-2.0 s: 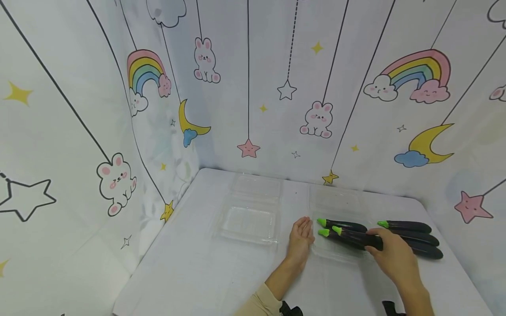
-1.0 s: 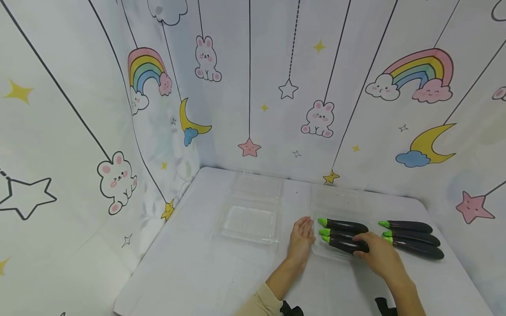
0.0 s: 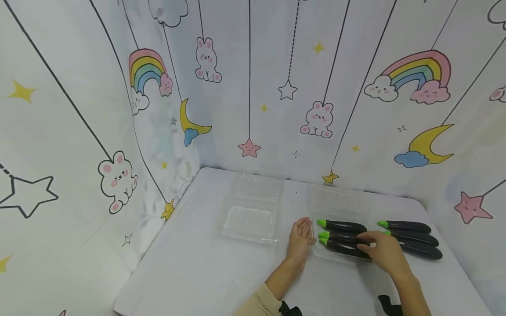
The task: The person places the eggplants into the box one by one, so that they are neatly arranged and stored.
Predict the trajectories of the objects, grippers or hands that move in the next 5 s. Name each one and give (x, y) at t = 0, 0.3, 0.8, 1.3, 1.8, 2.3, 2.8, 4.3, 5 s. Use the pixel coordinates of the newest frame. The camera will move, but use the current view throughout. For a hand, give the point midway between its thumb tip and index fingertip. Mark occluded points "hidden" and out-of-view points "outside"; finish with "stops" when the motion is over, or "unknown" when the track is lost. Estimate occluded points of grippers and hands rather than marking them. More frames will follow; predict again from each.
left hand: (313, 229) (311, 223) (313, 212) (313, 206) (314, 208) (314, 206) (315, 207) (314, 212) (316, 211)
right hand: (361, 244) (375, 231) (386, 220) (379, 222) (374, 219) (375, 217) (376, 217) (377, 220) (380, 221)

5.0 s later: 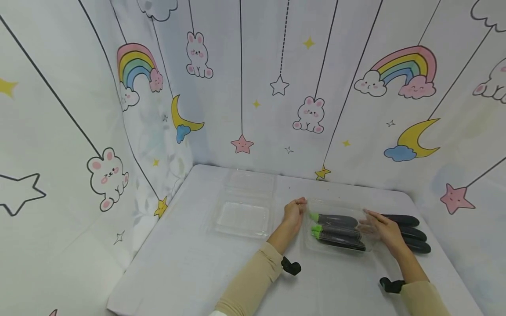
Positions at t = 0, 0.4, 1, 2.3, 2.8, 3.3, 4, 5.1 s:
dark eggplant with green stem: (340, 241) (340, 241) (340, 241) (340, 241) (340, 241) (340, 241) (339, 236) (337, 215)
clear plastic clamshell box: (337, 226) (336, 226) (337, 228) (338, 229) (338, 229) (338, 230) (336, 224) (334, 206)
left hand: (309, 206) (305, 204) (304, 212) (307, 237) (309, 241) (309, 241) (309, 237) (302, 233)
right hand: (370, 213) (371, 214) (378, 227) (378, 252) (376, 257) (376, 258) (378, 248) (371, 225)

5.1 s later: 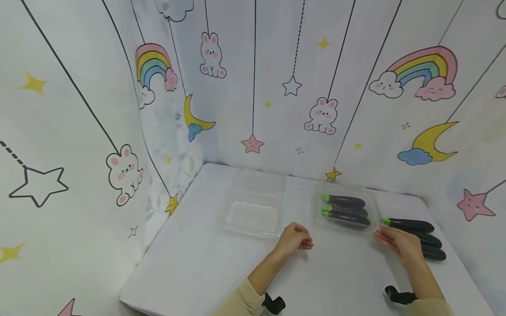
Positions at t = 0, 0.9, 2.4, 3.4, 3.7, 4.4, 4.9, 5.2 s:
clear plastic clamshell box: (255, 208) (255, 208) (255, 208) (254, 209) (255, 209) (259, 210) (264, 212) (267, 212)
dark eggplant with green stem: (430, 252) (430, 252) (409, 248) (412, 249) (418, 248) (421, 236) (404, 223) (387, 216)
left hand: (312, 235) (269, 210) (222, 205) (225, 207) (226, 208) (228, 209) (233, 211) (235, 212)
right hand: (383, 229) (408, 229) (416, 247) (422, 251) (426, 250) (428, 238) (411, 224) (396, 218)

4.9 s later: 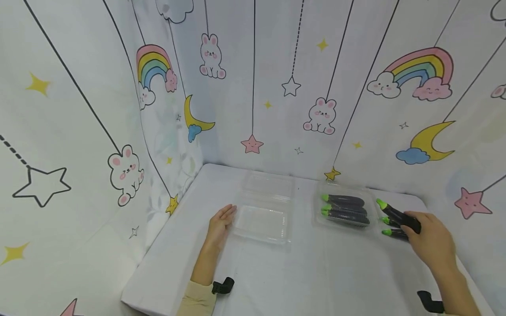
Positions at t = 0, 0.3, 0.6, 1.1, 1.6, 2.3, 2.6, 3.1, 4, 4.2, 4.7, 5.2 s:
dark eggplant with green stem: (403, 219) (390, 212) (373, 208) (345, 205) (326, 204) (302, 203) (296, 204) (287, 204) (272, 210) stops
right hand: (409, 222) (395, 216) (377, 212) (349, 209) (331, 207) (306, 205) (300, 205) (291, 206) (277, 212) stops

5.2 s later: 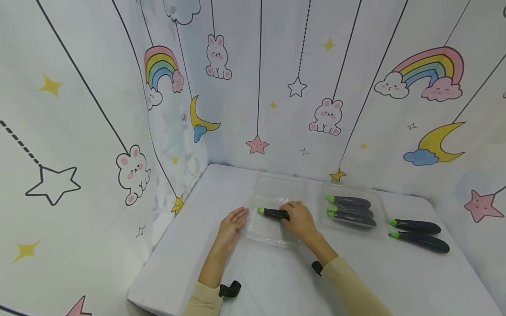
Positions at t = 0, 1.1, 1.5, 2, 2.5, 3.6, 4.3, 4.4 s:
right hand: (283, 215) (309, 210) (326, 210) (349, 213) (366, 217) (405, 231) (425, 239) (427, 240)

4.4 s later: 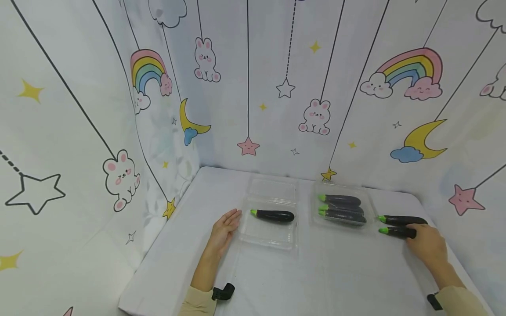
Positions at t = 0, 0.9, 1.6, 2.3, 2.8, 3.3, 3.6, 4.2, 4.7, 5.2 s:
dark eggplant with green stem: (406, 233) (407, 229) (408, 221) (401, 214) (393, 213) (382, 211) (376, 210) (360, 206) (348, 206) (330, 208)
right hand: (414, 234) (418, 233) (416, 225) (408, 217) (400, 215) (387, 213) (381, 212) (365, 208) (350, 209) (332, 211)

